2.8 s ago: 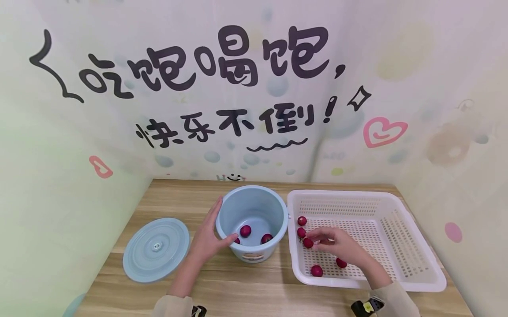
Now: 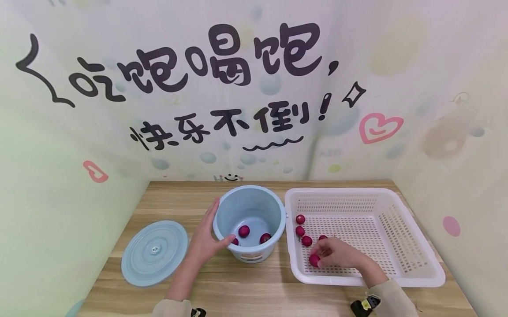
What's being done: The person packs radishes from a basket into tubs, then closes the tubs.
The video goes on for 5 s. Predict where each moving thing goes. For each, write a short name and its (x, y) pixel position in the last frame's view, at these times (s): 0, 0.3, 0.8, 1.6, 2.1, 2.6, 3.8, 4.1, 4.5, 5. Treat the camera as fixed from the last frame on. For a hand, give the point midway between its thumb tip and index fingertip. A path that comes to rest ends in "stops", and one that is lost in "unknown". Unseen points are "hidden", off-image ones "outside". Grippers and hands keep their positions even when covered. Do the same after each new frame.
red radish: (314, 260) (314, 257) (313, 251) (310, 229) (301, 219) (292, 217) (245, 242) stops
right hand: (313, 260) (311, 256) (311, 250) (309, 228) (300, 219) (292, 216) (283, 215) (292, 216) (301, 218) (311, 222)

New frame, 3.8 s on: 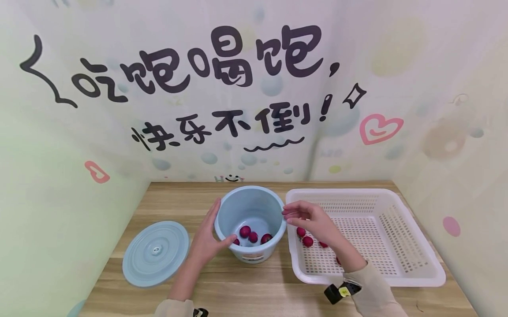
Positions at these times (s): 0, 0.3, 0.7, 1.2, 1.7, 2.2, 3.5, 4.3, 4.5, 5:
red radish: (338, 261) (338, 261) (338, 261) (338, 261) (338, 261) (338, 261) (340, 258) (331, 269) stops
right hand: (284, 215) (293, 216) (302, 218) (313, 223) (323, 228) (332, 232) (337, 257) (329, 268) stops

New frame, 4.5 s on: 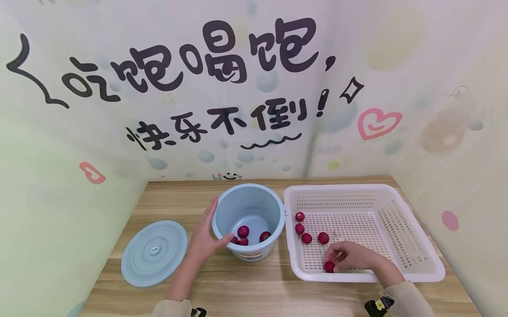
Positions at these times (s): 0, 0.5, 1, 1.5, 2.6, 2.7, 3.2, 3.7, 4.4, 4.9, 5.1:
red radish: (329, 266) (330, 265) (329, 259) (327, 250) (313, 225) (311, 224) (298, 215) (285, 210) (277, 204) (233, 234) (233, 234)
right hand: (328, 266) (327, 264) (325, 259) (325, 251) (312, 226) (310, 224) (297, 214) (284, 209) (276, 202) (280, 199) (286, 201)

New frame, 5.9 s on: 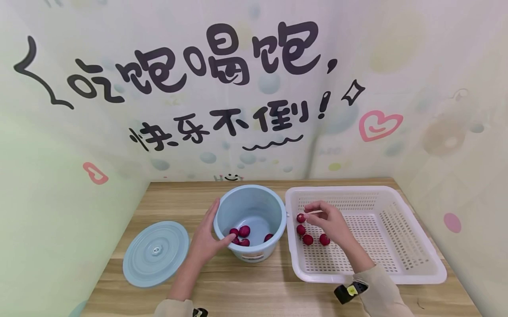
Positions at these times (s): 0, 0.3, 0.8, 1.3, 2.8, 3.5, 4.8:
red radish: (308, 240) (308, 240) (308, 240) (307, 241) (304, 251) (304, 242) (303, 223)
right hand: (304, 212) (305, 215) (305, 224) (301, 236) (303, 250) (302, 241) (302, 222)

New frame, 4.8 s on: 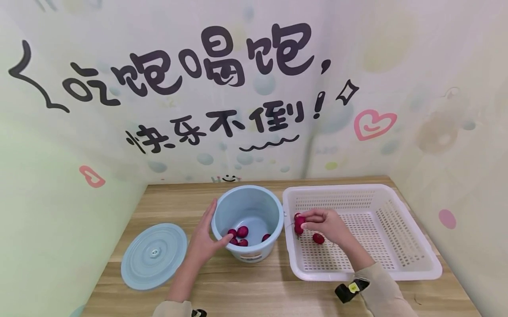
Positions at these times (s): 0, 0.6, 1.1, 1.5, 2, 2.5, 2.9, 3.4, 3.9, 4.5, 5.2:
red radish: (300, 222) (294, 214) (286, 212) (282, 210) (279, 210) (257, 225) (239, 238) stops
right hand: (300, 222) (295, 214) (284, 211) (281, 210) (279, 209) (285, 210) (293, 213) (302, 215) (306, 219) (310, 222) (311, 232)

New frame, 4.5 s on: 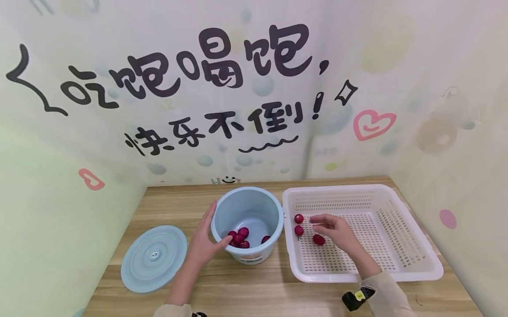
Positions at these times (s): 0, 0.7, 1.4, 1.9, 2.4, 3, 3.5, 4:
red radish: (318, 240) (318, 240) (317, 247) (314, 251) (313, 248) (311, 242) (309, 237) (305, 230)
right hand: (310, 223) (311, 233) (316, 247) (315, 249) (312, 247) (311, 242) (309, 236) (305, 229)

